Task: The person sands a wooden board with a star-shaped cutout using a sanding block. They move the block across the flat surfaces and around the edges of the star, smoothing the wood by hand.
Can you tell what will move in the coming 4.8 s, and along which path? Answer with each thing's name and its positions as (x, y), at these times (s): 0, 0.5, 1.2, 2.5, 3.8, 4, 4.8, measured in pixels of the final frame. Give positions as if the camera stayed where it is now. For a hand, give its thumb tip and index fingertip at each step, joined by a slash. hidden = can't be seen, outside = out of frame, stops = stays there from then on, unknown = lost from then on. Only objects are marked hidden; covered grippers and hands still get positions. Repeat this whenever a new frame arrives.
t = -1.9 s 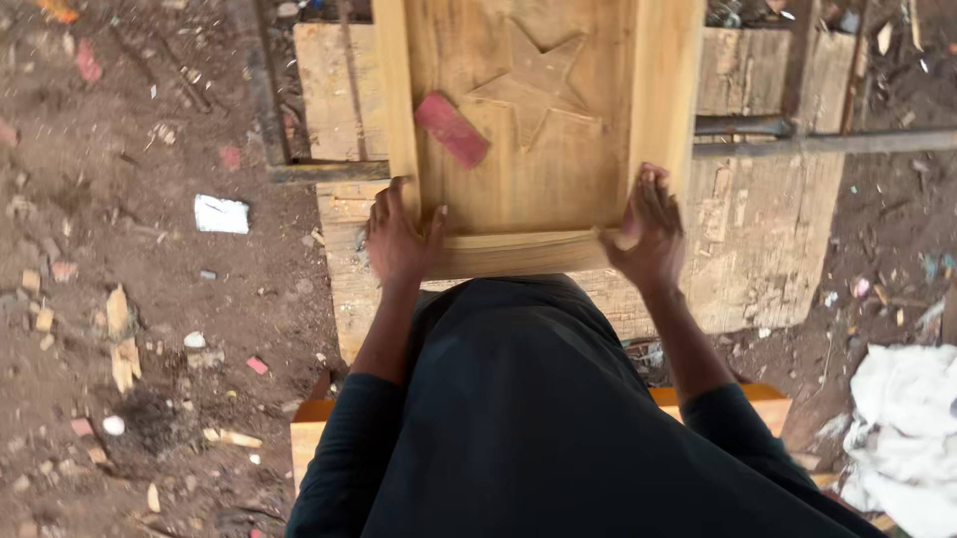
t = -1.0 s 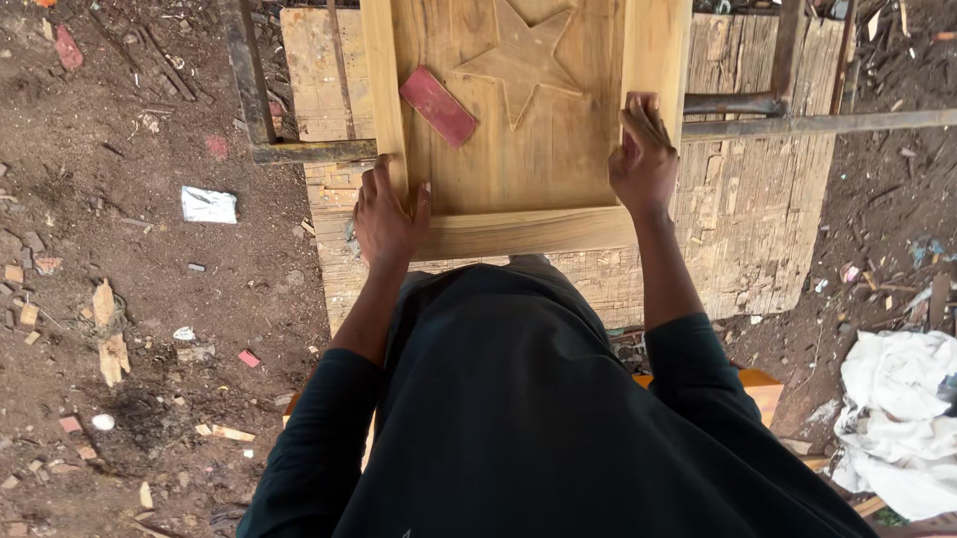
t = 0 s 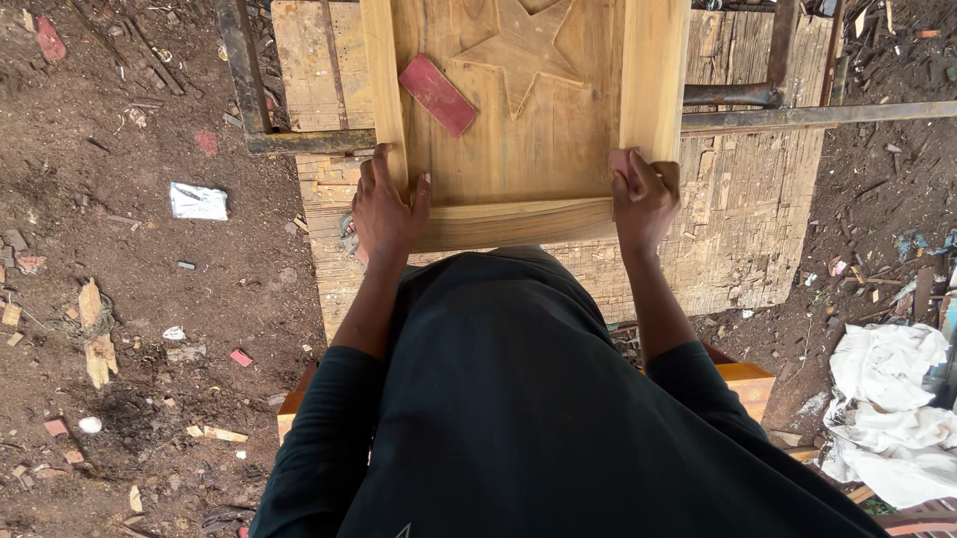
pale pink folded sandpaper strip: (625, 169) (625, 177) (614, 116) (632, 88) hidden hidden hidden
left hand: (423, 176)/(386, 141) (424, 177)/(386, 142) (421, 174)/(382, 140) (420, 176)/(381, 141) (445, 173)/(407, 123) (441, 184)/(403, 134) (338, 201)/(324, 184)
right hand: (620, 176)/(632, 157) (623, 195)/(639, 163) (587, 141)/(625, 97) (620, 93)/(652, 51) (616, 116)/(656, 80) (615, 128)/(657, 88) (602, 135)/(648, 101)

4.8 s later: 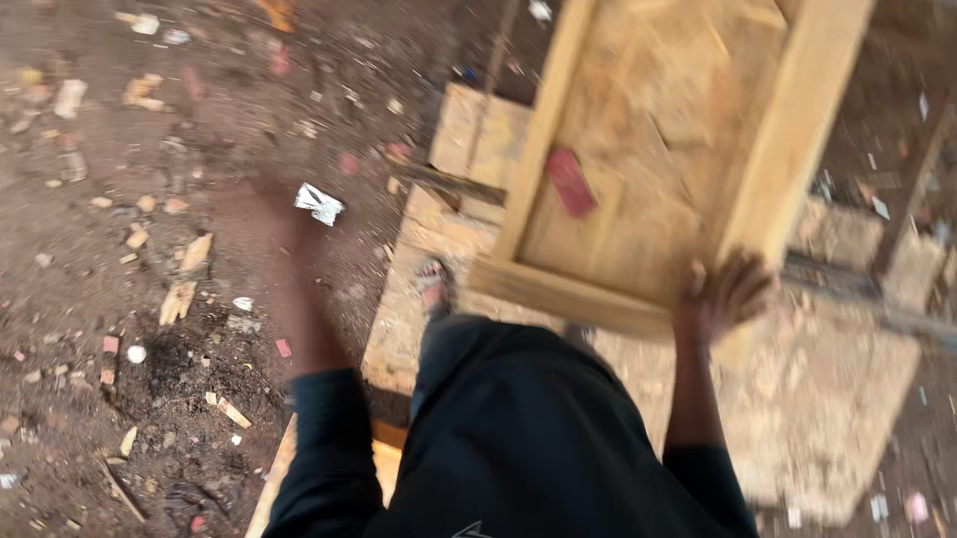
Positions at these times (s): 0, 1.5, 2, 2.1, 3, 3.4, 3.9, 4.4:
left hand: (454, 234)/(448, 216) (542, 279)/(528, 220) (540, 283)/(529, 216) (533, 294)/(526, 221) (511, 309)/(519, 221) (520, 300)/(511, 218) (520, 303)/(517, 224) (528, 304)/(518, 221)
right hand: (696, 265)/(746, 252) (718, 288)/(758, 268) (601, 318)/(611, 279) (626, 339)/(637, 298) (615, 324)/(624, 277) (559, 289)/(565, 262) (570, 298)/(573, 274) (564, 290)/(569, 270)

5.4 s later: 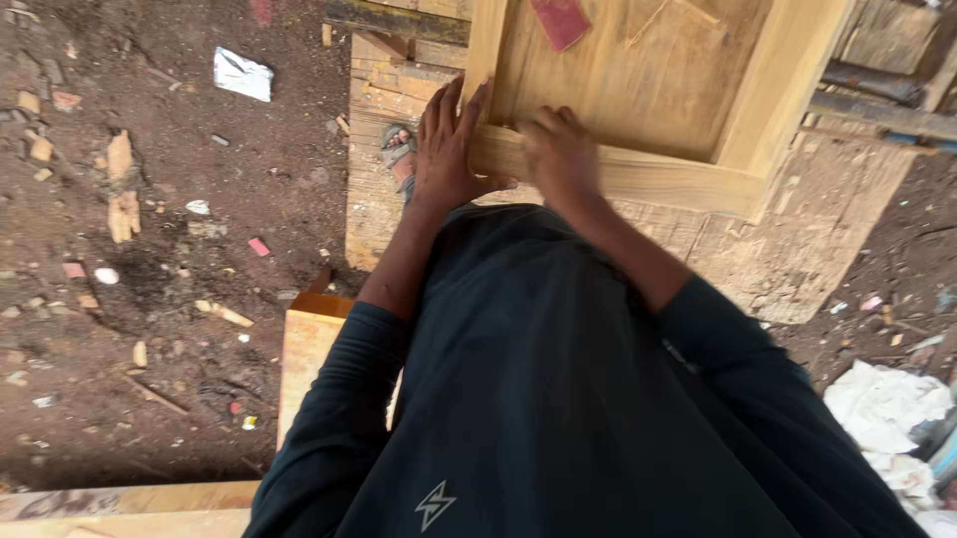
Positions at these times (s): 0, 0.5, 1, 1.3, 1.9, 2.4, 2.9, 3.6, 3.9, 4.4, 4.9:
left hand: (508, 189)/(481, 80) (530, 191)/(532, 106) (536, 159)/(539, 142) (543, 158)/(546, 144) (547, 169)/(550, 147) (602, 207)/(610, 168) (610, 211)/(620, 172) (613, 201)/(612, 158) (606, 196)/(616, 156) (644, 211)/(650, 162) (525, 182)/(509, 155)
right hand: (532, 152)/(524, 134) (554, 157)/(542, 139) (560, 146)/(556, 138) (563, 154)/(561, 148) (558, 154)/(561, 146) (620, 177)/(614, 168) (633, 178)/(625, 171) (610, 173)/(608, 153) (601, 177)/(612, 158) (663, 170)/(656, 164) (511, 150)/(517, 143)

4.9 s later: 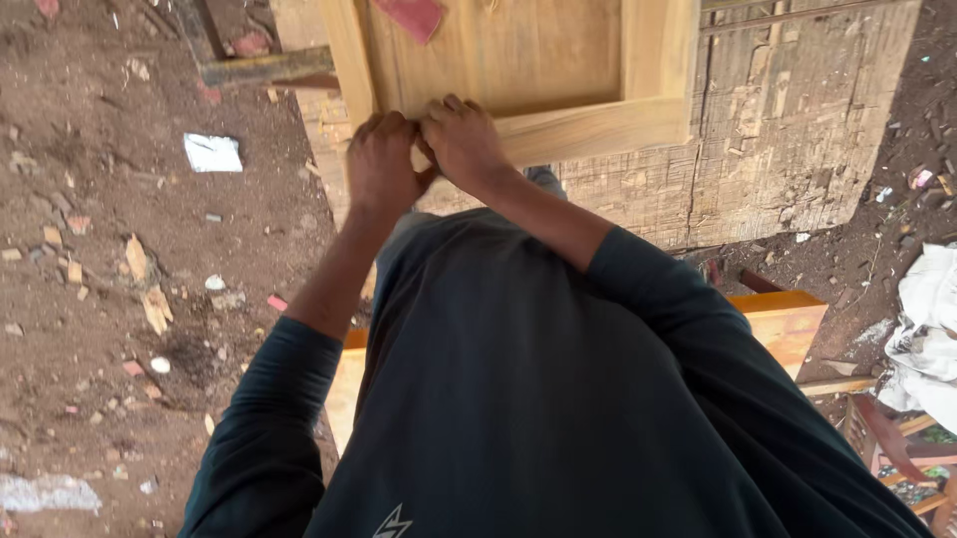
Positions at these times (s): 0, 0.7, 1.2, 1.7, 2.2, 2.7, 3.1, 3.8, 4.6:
pale pink folded sandpaper strip: hidden hidden hidden hidden hidden (538, 118) (578, 114) (507, 113) (514, 123)
left hand: (450, 168)/(426, 146) (449, 178)/(431, 135) (522, 178)/(513, 150) (541, 176)/(533, 139) (492, 182)/(488, 129) (476, 180)/(451, 98) (431, 155)/(350, 96) (416, 160)/(362, 120) (426, 148)/(367, 86)
right hand: (433, 140)/(437, 132) (447, 141)/(448, 135) (524, 149)/(519, 141) (549, 137)/(539, 126) (491, 142)/(486, 116) (535, 124)/(535, 119) (582, 121)/(568, 111) (508, 135)/(501, 113) (512, 140)/(496, 118)

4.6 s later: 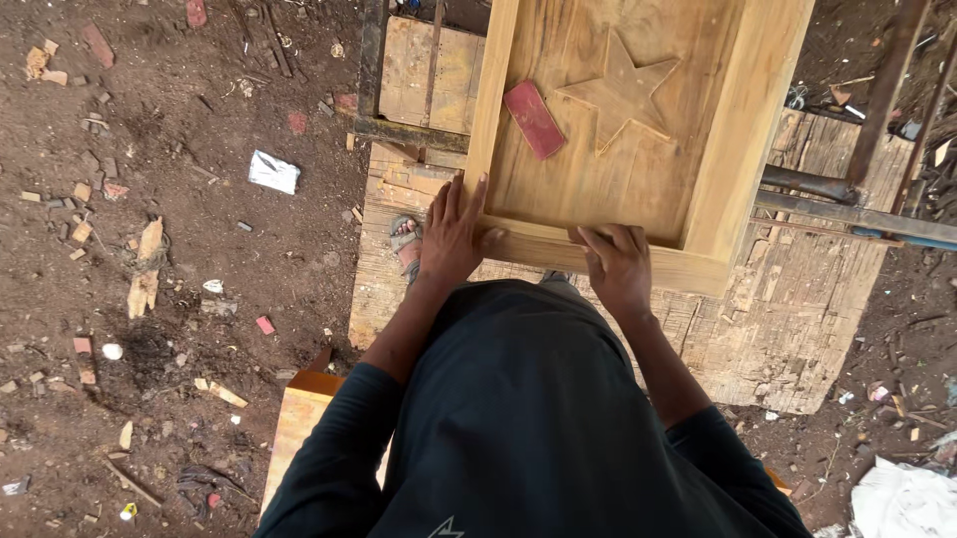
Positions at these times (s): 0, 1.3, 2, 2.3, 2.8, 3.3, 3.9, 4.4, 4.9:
pale pink folded sandpaper strip: (592, 236) (503, 164) (494, 154) (487, 167) (489, 178) (492, 190) (504, 137) (499, 111) (496, 95)
left hand: (504, 232)/(478, 172) (492, 204)/(459, 168) (513, 209)/(497, 160) (512, 200)/(497, 152) (552, 111)/(518, 58) (524, 245)/(489, 186) (540, 203)/(502, 136) (533, 192)/(498, 127) (538, 152)/(498, 97)
right hand: (586, 248)/(580, 228) (511, 163)/(511, 156) (526, 177)/(532, 162) (621, 246)/(621, 232) (626, 256)/(635, 245) (626, 250)/(635, 246) (625, 250)/(635, 249) (623, 250)/(632, 253) (622, 248)/(629, 253)

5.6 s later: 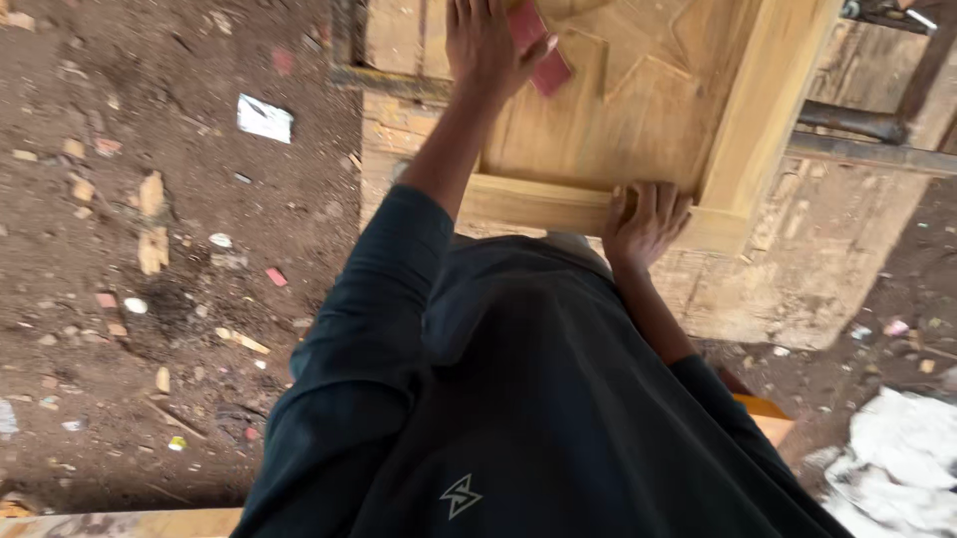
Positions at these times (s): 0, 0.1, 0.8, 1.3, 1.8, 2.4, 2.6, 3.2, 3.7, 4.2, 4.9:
pale pink folded sandpaper strip: (485, 15) (486, 15) (493, 17) (490, 31) (489, 30) (495, 26) (471, 94) (490, 27) (479, 29) (583, 101) (718, 194)
left hand: (545, 56)/outside (540, 78)/outside (528, 141)/(491, 43) (539, 128)/(491, 26) (538, 129)/(488, 38) (547, 114)/(489, 29) (503, 192)/(470, 114) (510, 148)/(481, 64) (512, 151)/(470, 77) (518, 142)/(468, 75) (516, 140)/(472, 77)
right hand: (618, 188)/(630, 193) (618, 189)/(630, 194) (614, 195)/(628, 195) (614, 191)/(629, 191) (614, 197)/(628, 199) (575, 150)/(620, 102) (576, 153)/(624, 107) (548, 145)/(573, 87) (493, 78)/(459, 41) (649, 150)/(643, 114) (681, 209)/(699, 191)

